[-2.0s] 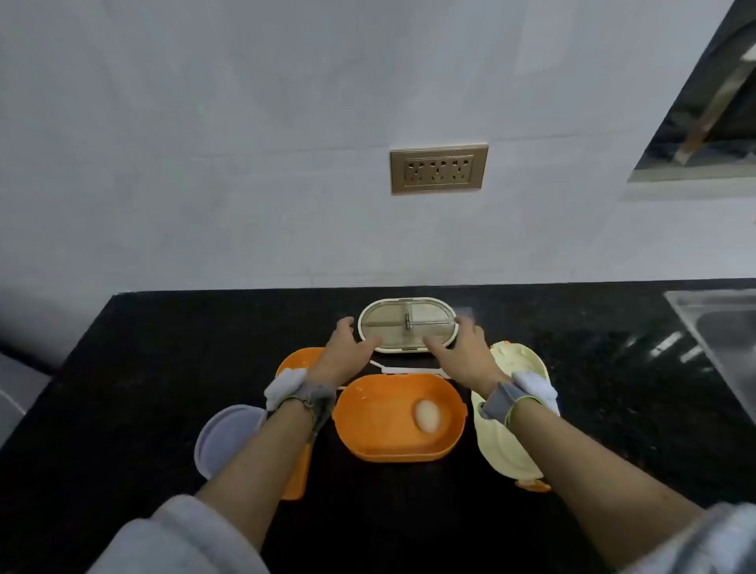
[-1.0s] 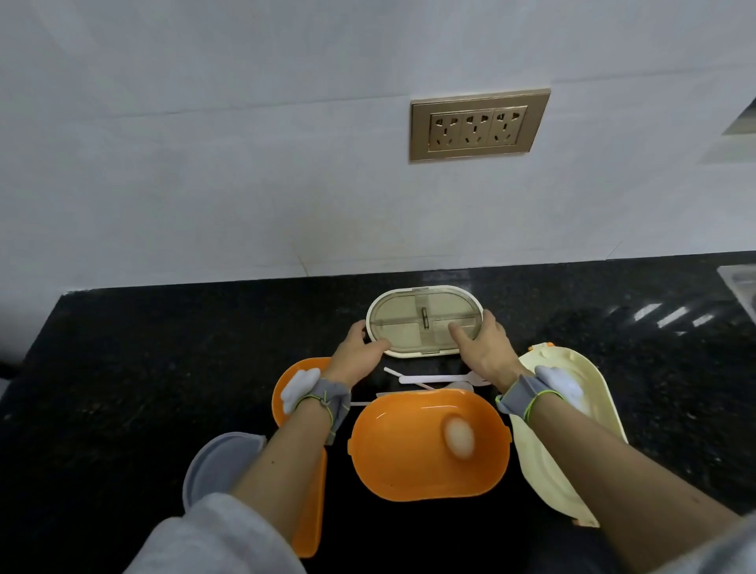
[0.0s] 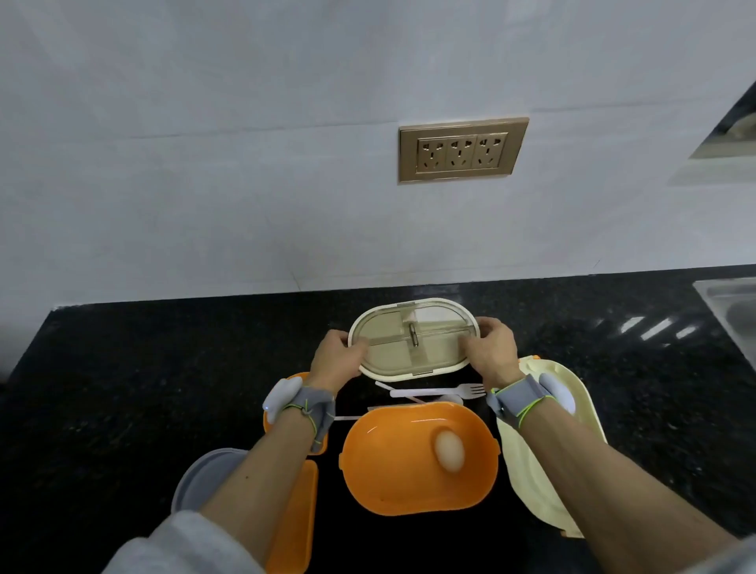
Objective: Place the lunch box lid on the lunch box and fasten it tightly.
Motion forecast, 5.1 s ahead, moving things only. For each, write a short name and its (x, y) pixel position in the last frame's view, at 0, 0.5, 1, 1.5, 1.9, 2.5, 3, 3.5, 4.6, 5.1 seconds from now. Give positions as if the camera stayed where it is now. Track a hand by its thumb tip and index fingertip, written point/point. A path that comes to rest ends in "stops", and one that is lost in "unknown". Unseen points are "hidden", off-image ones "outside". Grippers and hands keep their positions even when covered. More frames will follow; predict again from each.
cream lunch box lid with translucent flaps: (413, 338) (418, 345) (414, 366) (415, 404) (408, 384) (394, 351) (403, 383) (401, 383) (425, 418) (430, 440)
left hand: (367, 339)/(355, 339) (366, 332)/(346, 339) (376, 338)/(360, 344) (416, 369)/(404, 376) (399, 349)/(383, 350) (370, 345)/(362, 326) (373, 347)/(371, 341) (372, 347)/(373, 342) (359, 396)/(349, 414) (368, 426)/(347, 439)
right hand: (464, 338)/(472, 324) (478, 327)/(485, 320) (481, 332)/(480, 316) (459, 327)/(457, 311) (439, 338)/(458, 324) (438, 350)/(448, 332) (414, 370)/(405, 361) (439, 358)/(430, 348) (449, 383)/(460, 362) (453, 403)/(457, 379)

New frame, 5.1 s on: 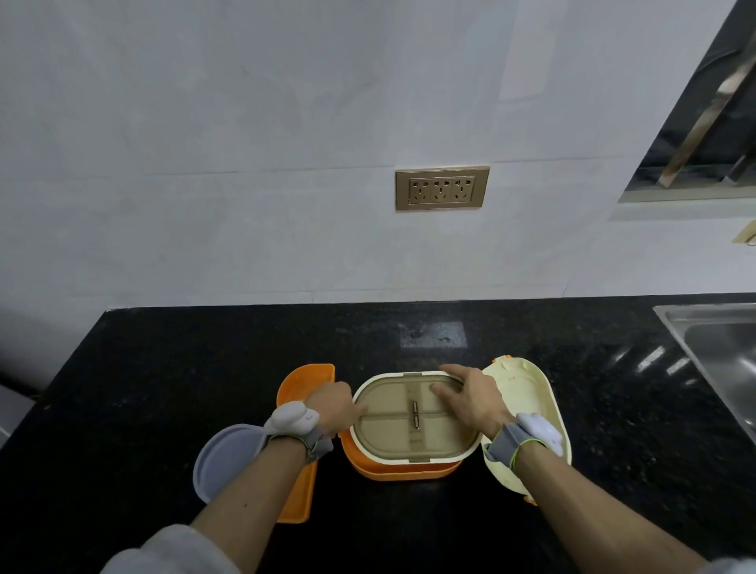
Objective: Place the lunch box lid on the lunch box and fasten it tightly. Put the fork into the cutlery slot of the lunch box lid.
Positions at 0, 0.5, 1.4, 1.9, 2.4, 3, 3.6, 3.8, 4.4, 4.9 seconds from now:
cream lunch box lid with translucent flaps: (415, 417) (408, 425) (405, 434) (405, 436) (406, 436) (406, 438) (406, 447) stops
white plastic fork: (420, 386) (420, 386) (420, 386) (420, 386) (420, 386) (420, 386) (420, 386) (420, 386) (420, 386) (405, 384)
left hand: (364, 401)/(346, 413) (358, 407)/(338, 419) (387, 484)/(395, 384) (387, 483)/(393, 384) (363, 475)/(377, 383) (365, 477)/(376, 384) (389, 465)/(387, 393) (384, 402)/(380, 390) (374, 391)/(379, 380) (380, 384)/(383, 372)
right hand: (434, 384)/(439, 368) (426, 390)/(435, 378) (417, 486)/(412, 390) (418, 485)/(406, 388) (449, 475)/(416, 384) (441, 482)/(414, 386) (420, 459)/(414, 391) (415, 398)/(416, 397) (403, 393)/(406, 378) (412, 390)/(405, 380)

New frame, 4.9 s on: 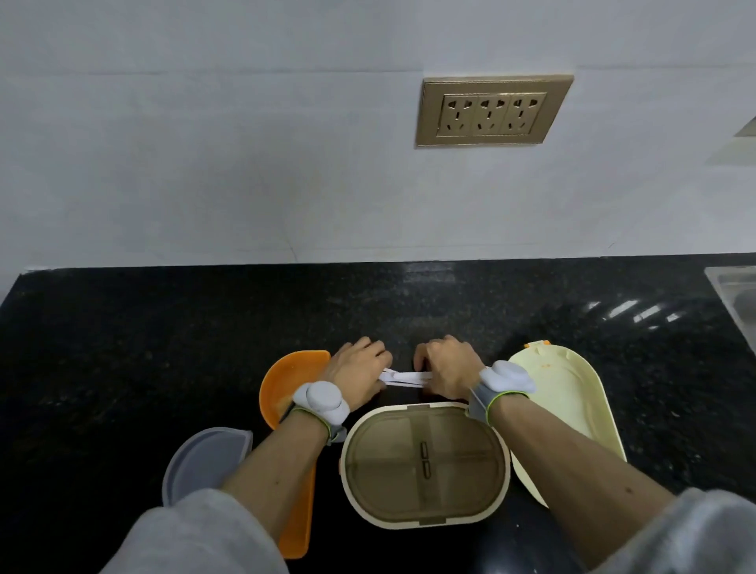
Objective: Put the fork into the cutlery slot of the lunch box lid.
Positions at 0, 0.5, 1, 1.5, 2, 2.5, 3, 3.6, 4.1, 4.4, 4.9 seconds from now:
cream lunch box lid with translucent flaps: (425, 464) (425, 464) (425, 464) (424, 462) (420, 436) (417, 438) (420, 442) (420, 438) stops
white plastic fork: (419, 376) (425, 343) (439, 346) (439, 346) (439, 346) (439, 346) (439, 346) (439, 346) (443, 336) (436, 336) (433, 301)
white plastic spoon: (408, 382) (405, 350) (408, 347) (415, 352) stops
pair of white chopsticks: (399, 380) (397, 348) (400, 347) (401, 353) stops
left hand: (387, 374)/(390, 356) (381, 343)/(379, 333) (395, 359)/(392, 361) (417, 417)/(399, 408) (406, 380)/(394, 370) (392, 391)/(390, 375) (391, 392)/(401, 377) (383, 386)/(386, 365) (404, 376)/(391, 357) (402, 374)/(389, 354) (394, 319)/(377, 286)
right hand: (425, 379)/(417, 365) (417, 345)/(416, 338) (417, 346)/(424, 344) (424, 412)/(422, 408) (425, 386)/(424, 381) (414, 405)/(425, 392) (413, 364)/(429, 363) (470, 328)/(468, 330) (465, 334)/(480, 331) (464, 338)/(474, 341) (469, 291)/(465, 303)

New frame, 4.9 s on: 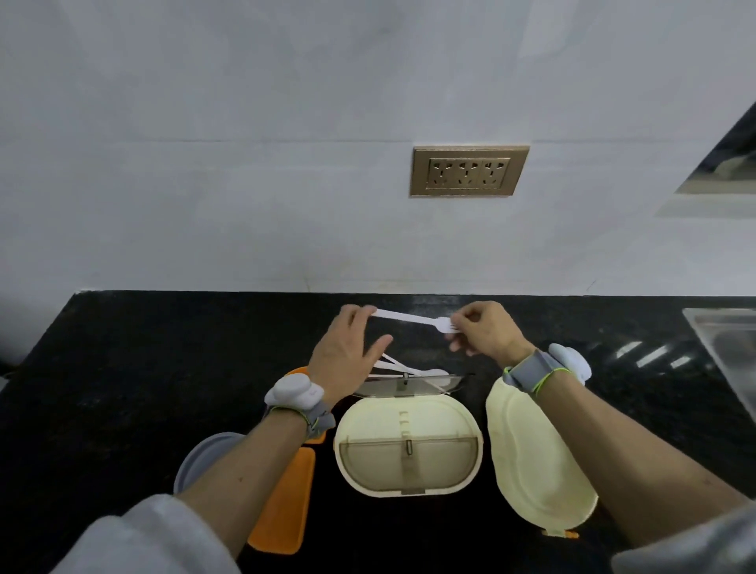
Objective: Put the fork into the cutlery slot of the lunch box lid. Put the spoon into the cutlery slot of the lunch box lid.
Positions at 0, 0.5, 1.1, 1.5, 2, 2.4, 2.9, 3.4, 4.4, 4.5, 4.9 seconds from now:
white plastic fork: (421, 320) (425, 352) (413, 420) (412, 421) stops
left hand: (388, 335)/(375, 308) (373, 334)/(372, 348) (365, 410)/(364, 418) (365, 412)/(360, 410) (372, 408)/(369, 406) (381, 408)/(376, 405) (411, 385)/(404, 388) (360, 329)/(361, 331) (357, 352)/(359, 346) stops
right hand: (455, 316)/(452, 327) (461, 341)/(459, 350) (455, 422)/(456, 419) (447, 410)/(446, 413) (443, 406)/(443, 408) (449, 403)/(447, 400) (466, 395)/(471, 401) (494, 363)/(473, 365) (466, 373)/(462, 384) (461, 368)/(456, 379) (449, 373)/(449, 376)

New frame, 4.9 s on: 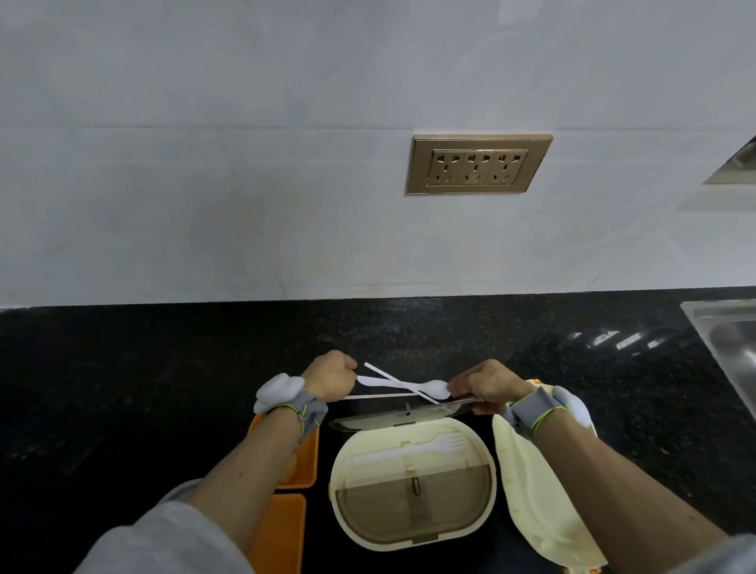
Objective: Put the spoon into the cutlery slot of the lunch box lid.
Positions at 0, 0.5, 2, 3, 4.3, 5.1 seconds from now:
white plastic spoon: (405, 385) (404, 363) (424, 411) (374, 401) (426, 450) (420, 510)
left hand: (345, 374)/(350, 362) (346, 368)/(351, 356) (422, 424)/(411, 442) (365, 411)/(351, 416) (414, 459)/(413, 459) (376, 509)/(373, 495)
right hand: (451, 390)/(450, 393) (440, 366)/(439, 365) (466, 383)/(471, 386) (440, 500)/(428, 483) (447, 449)/(454, 446) (466, 498)/(471, 492)

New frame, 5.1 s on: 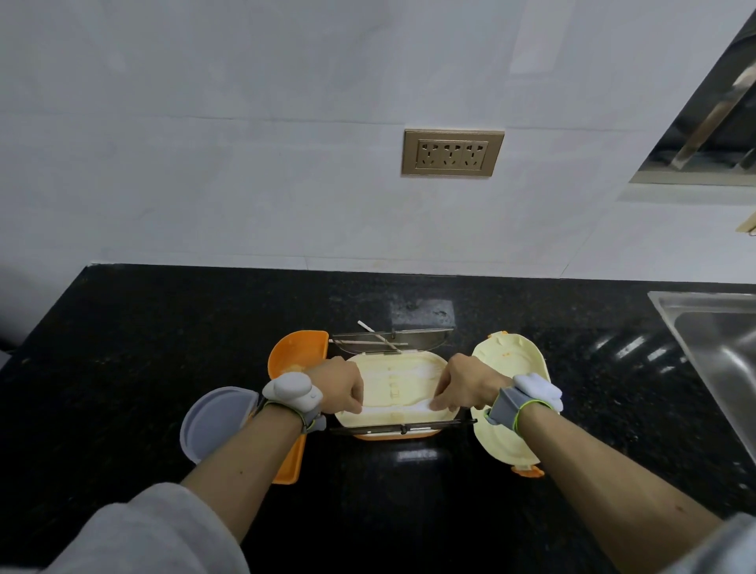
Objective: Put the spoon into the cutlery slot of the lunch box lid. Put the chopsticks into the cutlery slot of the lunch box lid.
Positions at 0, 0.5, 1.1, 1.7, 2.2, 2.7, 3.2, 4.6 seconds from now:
pair of white chopsticks: (379, 338) (379, 338) (379, 338) (379, 338) (379, 338) (379, 338) (368, 338) (362, 283)
left hand: (363, 402)/(363, 399) (365, 406)/(364, 401) (387, 325)/(386, 334) (350, 292)/(353, 299) (337, 309)/(345, 306) (348, 325)/(349, 321) (339, 327)/(342, 326) (327, 275)/(336, 278)
right hand: (434, 402)/(439, 402) (437, 398)/(448, 405) (396, 318)/(411, 349) (416, 294)/(416, 304) (385, 316)/(390, 315) (380, 341)/(394, 333) (376, 338)/(380, 326) (389, 281)/(388, 291)

